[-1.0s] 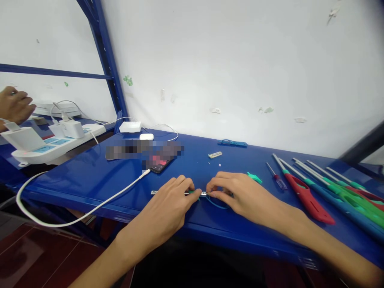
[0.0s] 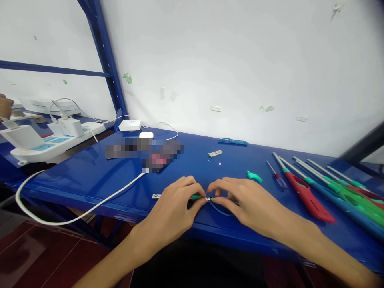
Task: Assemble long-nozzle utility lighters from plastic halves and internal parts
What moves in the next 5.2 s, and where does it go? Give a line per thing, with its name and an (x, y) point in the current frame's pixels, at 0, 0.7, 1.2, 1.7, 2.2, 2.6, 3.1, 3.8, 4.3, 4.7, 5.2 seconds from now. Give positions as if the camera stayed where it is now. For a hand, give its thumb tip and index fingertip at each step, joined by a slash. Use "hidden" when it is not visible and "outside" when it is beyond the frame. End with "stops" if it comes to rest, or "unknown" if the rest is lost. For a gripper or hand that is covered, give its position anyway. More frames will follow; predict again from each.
right hand: (215, 196)/(209, 195) (244, 215)/(237, 192) (244, 203)/(238, 202) (245, 198)/(237, 198) (245, 202)/(240, 205) (248, 205)/(244, 207) (247, 204)/(240, 207) (238, 200)/(238, 205) (244, 187)/(239, 194) (227, 191)/(219, 192) (233, 196)/(228, 203)

